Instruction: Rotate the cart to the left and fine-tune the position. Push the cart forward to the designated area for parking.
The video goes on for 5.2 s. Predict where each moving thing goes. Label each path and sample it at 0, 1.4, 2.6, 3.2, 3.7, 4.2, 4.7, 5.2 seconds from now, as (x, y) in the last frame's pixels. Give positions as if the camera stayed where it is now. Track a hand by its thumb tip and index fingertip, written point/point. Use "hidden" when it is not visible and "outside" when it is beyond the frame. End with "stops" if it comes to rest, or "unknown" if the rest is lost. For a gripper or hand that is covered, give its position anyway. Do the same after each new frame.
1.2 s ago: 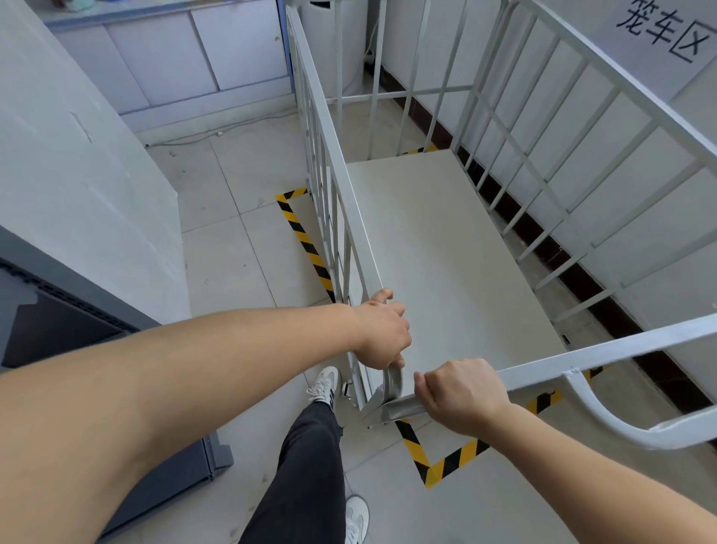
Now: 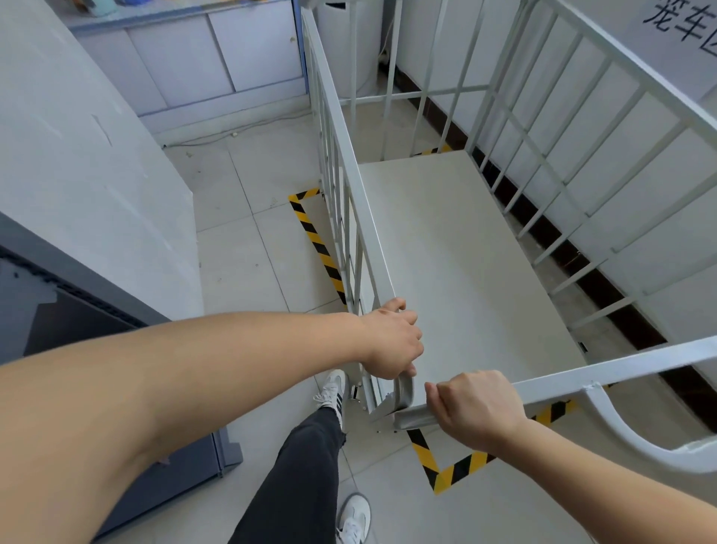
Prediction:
white metal cage cart: (462, 267) (449, 259) (541, 291) (596, 299) (600, 312) (598, 315) (593, 313) (649, 325)
left hand: (417, 366)/(399, 352) (419, 360)/(400, 351) (580, 397)/(505, 396) (590, 407)/(507, 402) (600, 416)/(501, 401) (595, 416)/(502, 409) (579, 405)/(507, 405) (584, 395)/(577, 355)
right hand: (430, 383)/(457, 404) (426, 380)/(461, 403) (673, 373)/(648, 353) (656, 372)/(655, 358) (655, 376)/(658, 363) (680, 384)/(659, 364) (653, 374)/(654, 360) outside

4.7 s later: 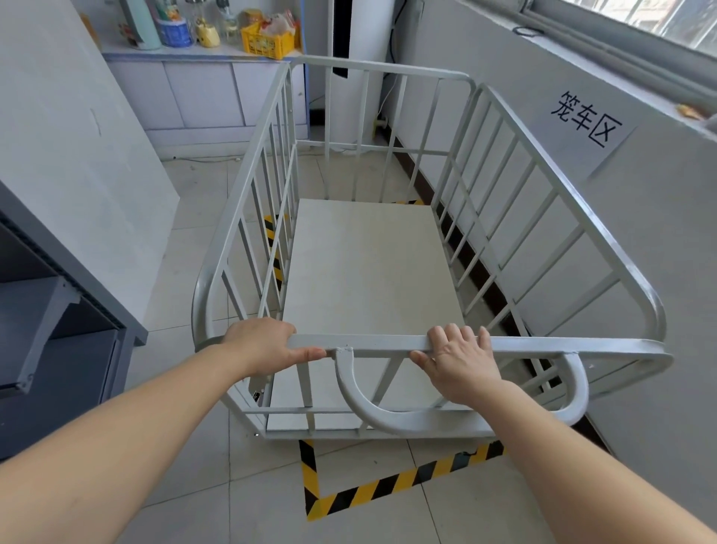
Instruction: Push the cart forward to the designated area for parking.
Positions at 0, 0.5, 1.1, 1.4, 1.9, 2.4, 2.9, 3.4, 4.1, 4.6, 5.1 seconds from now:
white metal cage cart: (370, 285) (398, 294) (409, 285) (412, 280) (472, 290) (502, 300) (519, 295) (555, 297) (613, 308) (633, 313) (629, 305)
left hand: (327, 350)/(286, 352) (334, 344)/(346, 315) (429, 428)/(379, 423) (434, 428)/(373, 417) (461, 428)/(395, 425) (474, 423)/(400, 432) (486, 422)/(409, 434) (556, 440)/(476, 450) (658, 432)/(584, 454) (664, 419)/(607, 447) (661, 421)/(609, 451)
right hand: (411, 346)/(431, 344) (456, 387)/(462, 337) (477, 412)/(507, 426) (479, 414)/(514, 429) (512, 435)/(537, 420) (518, 437)/(533, 416) (528, 439)/(540, 418) (608, 457)/(593, 423) (681, 435)/(664, 405) outside/(692, 399) outside/(687, 399)

